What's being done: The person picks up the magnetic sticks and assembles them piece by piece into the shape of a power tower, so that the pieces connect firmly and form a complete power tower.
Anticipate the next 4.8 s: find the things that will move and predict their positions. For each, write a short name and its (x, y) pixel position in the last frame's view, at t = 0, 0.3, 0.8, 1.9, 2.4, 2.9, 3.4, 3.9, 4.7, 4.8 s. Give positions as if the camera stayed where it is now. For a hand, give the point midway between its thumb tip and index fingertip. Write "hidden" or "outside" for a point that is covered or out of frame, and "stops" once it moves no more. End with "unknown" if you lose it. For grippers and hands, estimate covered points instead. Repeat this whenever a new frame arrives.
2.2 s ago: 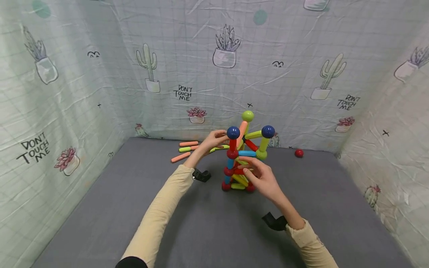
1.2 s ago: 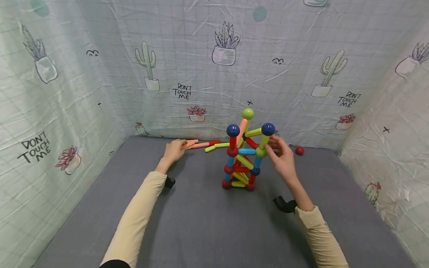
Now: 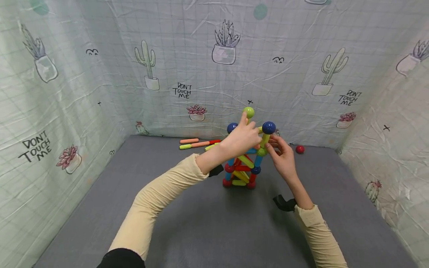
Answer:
long orange magnetic stick: (232, 143) (252, 143) (250, 143) stops
short lime magnetic stick: (185, 147) (185, 147) (185, 147) (185, 147) (186, 147) (187, 146) (189, 143) (191, 140) (252, 126) (253, 129)
left hand: (253, 141) (252, 137) (246, 136) (230, 151) (210, 142) (186, 146) (188, 151) (187, 139) (252, 127) (254, 130)
right hand: (266, 140) (266, 140) (266, 141) (263, 151) (262, 152) (262, 154) (262, 154) (262, 154) (272, 136) (272, 136)

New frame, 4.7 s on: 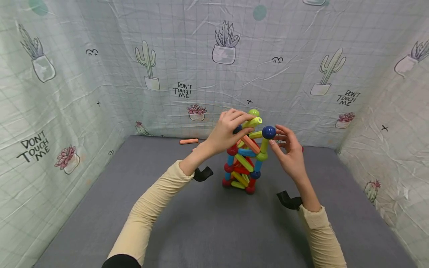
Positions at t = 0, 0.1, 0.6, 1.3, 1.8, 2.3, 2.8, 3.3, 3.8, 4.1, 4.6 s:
long orange magnetic stick: (250, 144) (250, 144) (252, 144) (249, 142) (241, 140) hidden hidden hidden hidden hidden hidden
short lime magnetic stick: (252, 123) (253, 127) (255, 131) (252, 130) (244, 127) (246, 124) stops
short lime magnetic stick: hidden hidden hidden hidden hidden hidden (211, 148) (209, 153) (206, 159) (224, 123) (260, 133)
left hand: (252, 125) (254, 128) (255, 132) (230, 147) (233, 136) (232, 133) (209, 150) (208, 154) (207, 155) (225, 127) (262, 135)
right hand: (272, 135) (272, 134) (271, 133) (265, 152) (251, 164) (247, 163) (285, 134) (279, 135) stops

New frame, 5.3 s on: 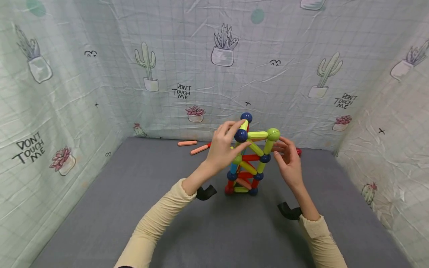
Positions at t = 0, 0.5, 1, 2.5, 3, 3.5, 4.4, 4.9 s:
short lime magnetic stick: (245, 126) (245, 125) (256, 124) (263, 128) stops
short lime magnetic stick: (257, 136) (257, 135) (246, 132) (247, 128) stops
short red magnetic stick: (212, 144) (212, 144) hidden (208, 150) (207, 152) (204, 157) (228, 118) (259, 137)
long orange magnetic stick: (199, 150) (199, 150) hidden (196, 153) (190, 155) (186, 156) (184, 161) (184, 161)
left hand: (247, 135) (234, 156) (233, 143) (192, 153) (204, 151) (200, 154) (228, 124) (256, 139)
right hand: (274, 145) (269, 158) (258, 170) (286, 142) (285, 141) (281, 140) stops

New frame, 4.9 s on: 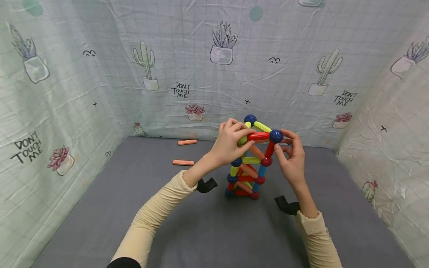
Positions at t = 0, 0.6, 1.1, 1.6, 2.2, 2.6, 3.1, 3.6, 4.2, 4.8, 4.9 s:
long orange magnetic stick: (183, 162) (183, 162) (183, 162) (183, 162) (184, 162) (204, 136) (252, 95) (255, 98) stops
long lime magnetic stick: (226, 151) (226, 151) (226, 151) (226, 151) (226, 151) (226, 151) (226, 151) (226, 151) (226, 151) (217, 155) (217, 155)
left hand: (254, 138) (255, 135) (250, 134) (213, 149) (182, 162) (202, 139) (250, 98) (236, 108) (221, 156) (216, 161) (216, 160)
right hand: (278, 138) (276, 138) (276, 138) (271, 150) (265, 157) stops

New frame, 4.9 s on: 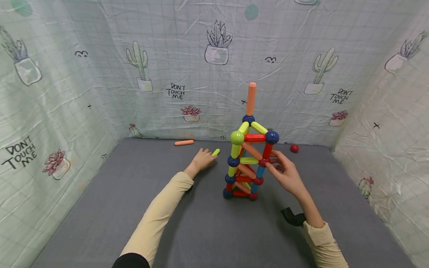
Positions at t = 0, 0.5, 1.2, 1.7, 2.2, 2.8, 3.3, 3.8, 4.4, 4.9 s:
long lime magnetic stick: (214, 155) (216, 139) (235, 113) (240, 116) stops
long orange magnetic stick: (184, 142) (184, 142) (184, 142) (184, 142) (184, 142) (183, 143) (186, 132) (231, 86) (279, 112) (279, 114)
left hand: (213, 161) (212, 142) (233, 121) (225, 120) (184, 138) (184, 146) (185, 134) (234, 94) (279, 117) (277, 114)

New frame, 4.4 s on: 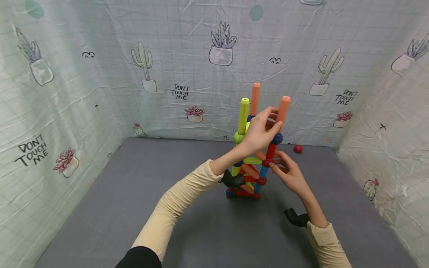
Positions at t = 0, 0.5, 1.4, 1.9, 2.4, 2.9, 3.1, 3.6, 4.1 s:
red magnetic ball: (298, 149) (298, 149) (298, 149) (297, 151) (294, 155) (292, 82) (275, 79) (258, 91) (256, 90)
left hand: (282, 118) (280, 115) (242, 114) unknown
right hand: (270, 158) (272, 155) (299, 151) (298, 152) (294, 152) (290, 85) (275, 79) (269, 71) (263, 81)

